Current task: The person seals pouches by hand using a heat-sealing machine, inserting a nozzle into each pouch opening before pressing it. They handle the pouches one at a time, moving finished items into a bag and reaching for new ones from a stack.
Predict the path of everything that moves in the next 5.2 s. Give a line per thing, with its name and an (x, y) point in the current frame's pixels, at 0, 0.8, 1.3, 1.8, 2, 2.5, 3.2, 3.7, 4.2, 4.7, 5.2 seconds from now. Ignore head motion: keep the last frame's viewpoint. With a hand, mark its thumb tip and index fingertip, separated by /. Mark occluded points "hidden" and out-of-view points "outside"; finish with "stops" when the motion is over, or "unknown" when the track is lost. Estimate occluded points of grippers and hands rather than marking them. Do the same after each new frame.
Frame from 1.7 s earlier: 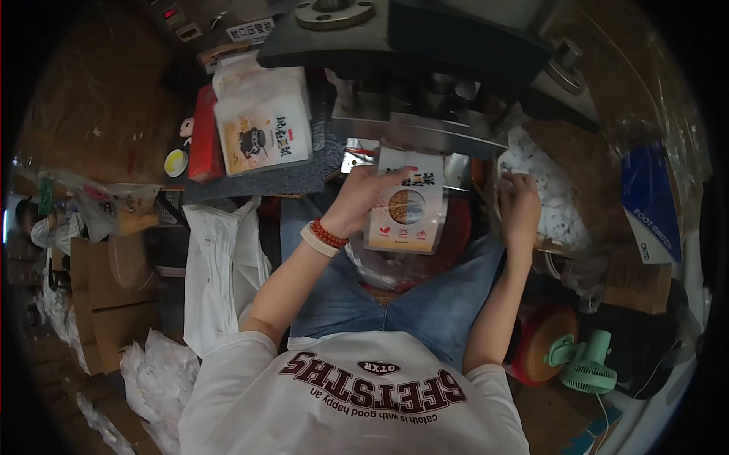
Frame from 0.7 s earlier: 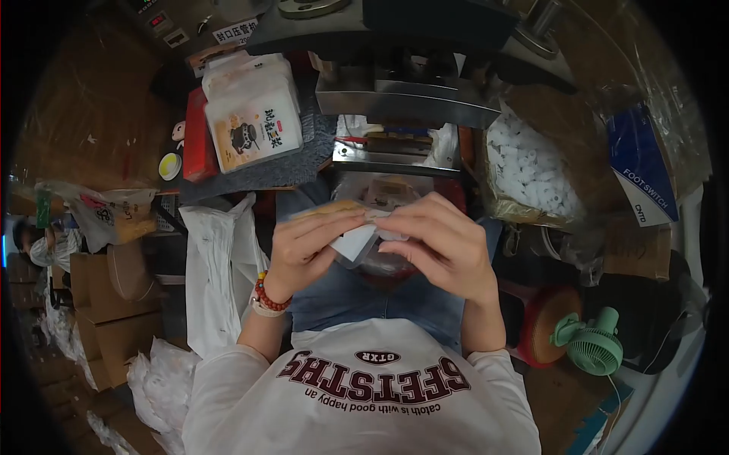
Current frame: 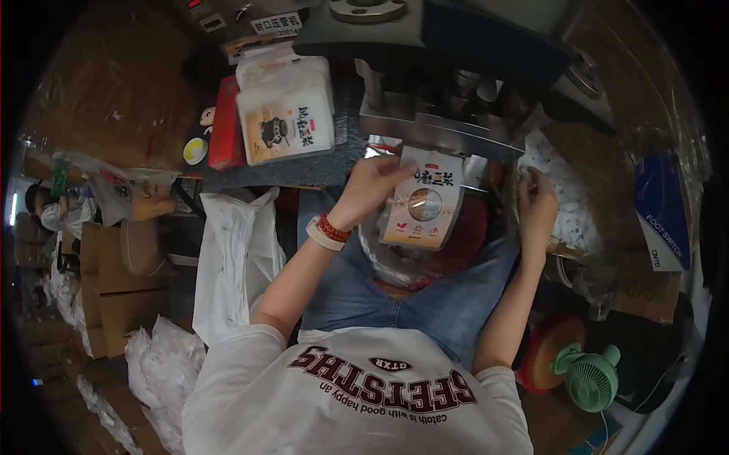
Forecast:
printed plastic pouch: (423, 199) (411, 212) hidden hidden hidden hidden hidden hidden hidden hidden hidden
printed plastic pouch: (286, 127) (379, 246) (426, 200) (428, 191) (428, 191) hidden hidden hidden hidden hidden hidden
printed plastic pouch: hidden (288, 126) (288, 126) (303, 158) (325, 184) (419, 239) (425, 194) (425, 194) (425, 194) hidden hidden
printed plastic pouch: hidden hidden hidden (286, 122) (286, 122) (286, 122) (286, 125) (352, 206) (385, 257) (389, 233) (437, 207)
white plastic nozzle: (525, 173) (420, 249) hidden hidden hidden hidden hidden hidden hidden hidden hidden
white plastic nozzle: hidden hidden hidden (522, 201) (473, 213) (441, 192) (438, 168) (436, 153) hidden hidden hidden
white plastic nozzle: hidden hidden hidden hidden hidden hidden (531, 182) (530, 196) (485, 214) (430, 234) (435, 154)
left hand: (413, 173)/(408, 174) (377, 249)/(397, 234) (427, 166)/(432, 170) (332, 194)/(328, 160) (320, 211)/(333, 188) (417, 221)/(419, 226) (332, 152)/(303, 119) (337, 217)/(350, 195) (357, 248)/(373, 226) (363, 237)/(391, 214) (426, 184)/(429, 193)
right hand: (518, 179)/(522, 169) (414, 258)/(418, 235) (520, 186)/(524, 178) (522, 201)/(524, 189) (459, 221)/(480, 200) (450, 210)/(470, 179) (530, 190)/(534, 172) (534, 207)/(537, 199) (384, 388)/(366, 381) (433, 245)/(441, 225) (536, 190)/(548, 174)

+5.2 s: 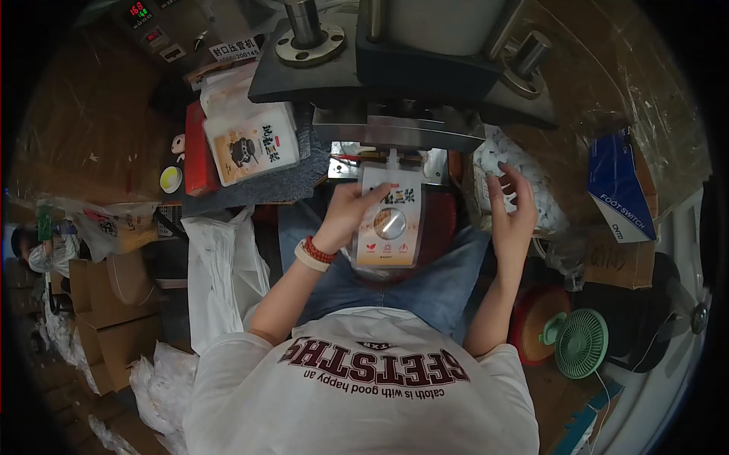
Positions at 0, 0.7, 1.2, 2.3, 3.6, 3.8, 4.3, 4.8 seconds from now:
printed plastic pouch: (388, 218) (356, 242) (356, 242) hidden hidden hidden hidden hidden
printed plastic pouch: (254, 146) (260, 186) (295, 216) (371, 225) (386, 202) (386, 202) hidden hidden
printed plastic pouch: hidden (251, 144) (251, 144) (251, 144) (284, 196) (324, 211) (386, 218) (392, 195)
white plastic nozzle: hidden (496, 173) (389, 234) (415, 220) hidden hidden hidden hidden
white plastic nozzle: hidden hidden hidden hidden (464, 195) (373, 222) (391, 161) hidden
left hand: (387, 188)/(391, 196) (292, 217)/(293, 192) (304, 240)/(328, 217) (347, 235)/(362, 215) (282, 222)/(295, 196) (316, 234)/(335, 210) (387, 200)/(391, 204) (309, 157)/(273, 128)
right hand: (490, 182)/(501, 165) (488, 186)/(498, 170) (388, 247)/(388, 235) (414, 230)/(420, 213) (466, 193)/(463, 184) (379, 230)/(378, 214) (474, 186)/(486, 170) (489, 172)/(492, 169)

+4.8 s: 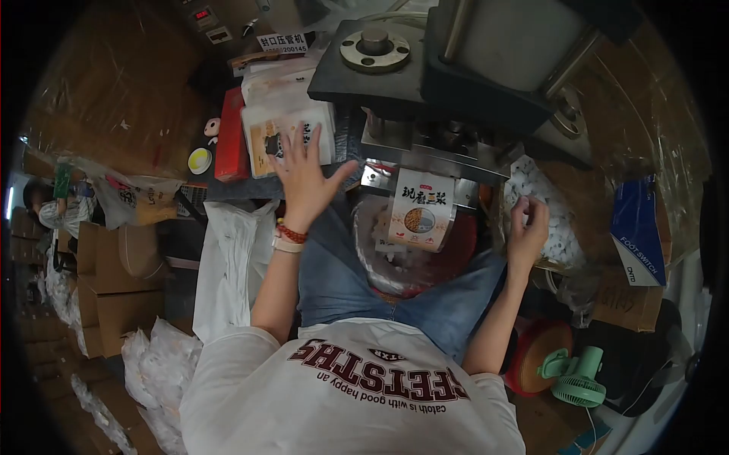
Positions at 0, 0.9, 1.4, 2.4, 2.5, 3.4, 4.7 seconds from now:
printed plastic pouch: (288, 139) (412, 251) (419, 219) hidden hidden hidden hidden
printed plastic pouch: hidden (292, 142) (292, 142) (398, 261) (407, 252) (421, 215) hidden
printed plastic pouch: hidden hidden hidden (292, 146) (292, 146) (291, 190) (421, 210)
white plastic nozzle: (525, 216) (428, 218) hidden hidden hidden hidden hidden
white plastic nozzle: hidden hidden (512, 212) (420, 215) (422, 199) hidden hidden
left hand: (346, 162)/(314, 127) (403, 250)/(402, 250) (412, 193)/(405, 198) (398, 251)/(402, 244) (415, 233)/(418, 238) (306, 212)/(313, 194) (330, 162)/(302, 129)
right hand: (518, 201)/(521, 199) (433, 234)/(442, 213) (510, 216)/(517, 204) (439, 242)/(447, 210) (486, 228)/(500, 203) (516, 207)/(522, 192) (513, 208)/(521, 193)

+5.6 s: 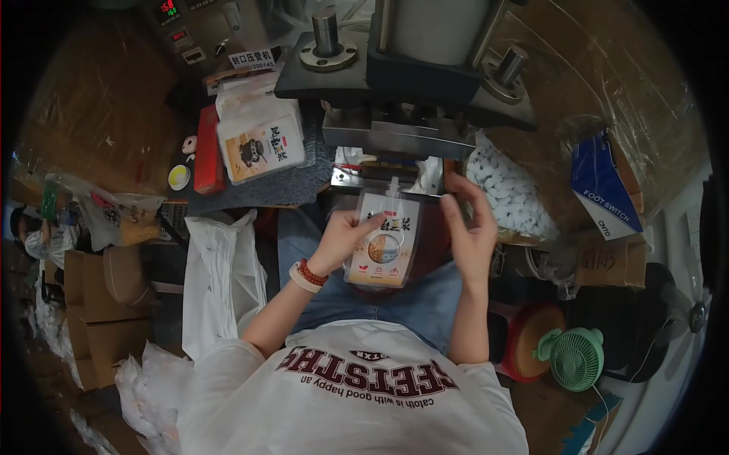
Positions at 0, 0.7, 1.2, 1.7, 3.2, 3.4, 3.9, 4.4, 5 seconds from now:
printed plastic pouch: (383, 240) (388, 204) hidden hidden hidden hidden hidden hidden hidden
printed plastic pouch: (263, 147) (270, 160) (317, 208) (386, 225) (374, 224) stops
stack of printed pouches: (261, 138) (261, 138) (261, 138) (261, 138) (253, 143) (256, 142) (185, 142) (259, 130) (262, 149)
white plastic nozzle: hidden (483, 177) (370, 220) (391, 169) hidden hidden hidden hidden hidden
left hand: (382, 218)/(385, 225) (309, 199)/(289, 161) (315, 233)/(331, 213) (381, 200)/(385, 205) (305, 129)/(275, 104) (292, 121)/(270, 95) (175, 144)/(156, 120) (243, 131)/(223, 110) (302, 145)/(287, 120)
right hand: (446, 200)/(452, 181) (481, 183)/(485, 175) (383, 235)/(378, 220) (454, 212)/(457, 197) (299, 325)/(281, 282) (306, 331)/(290, 296) (302, 328)/(286, 308) (414, 263)/(411, 248) (485, 188)/(489, 180)

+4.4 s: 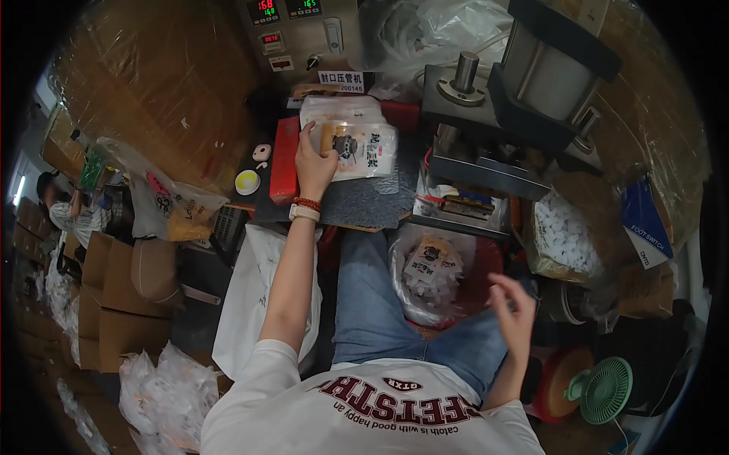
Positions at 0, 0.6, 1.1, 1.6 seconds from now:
printed plastic pouch: hidden (349, 175) (385, 231) (463, 278)
stack of printed pouches: (351, 149) (351, 168) (364, 180) (364, 180)
white plastic nozzle: hidden (544, 223) (468, 275) (476, 243)
left hand: (331, 148)/(313, 123) (387, 172)/(373, 145) (383, 253)/(394, 234) (456, 280)/(456, 276)
right hand: (494, 290)/(491, 276) (543, 229)/(546, 221) (470, 282)/(474, 271) (485, 258)/(497, 231)

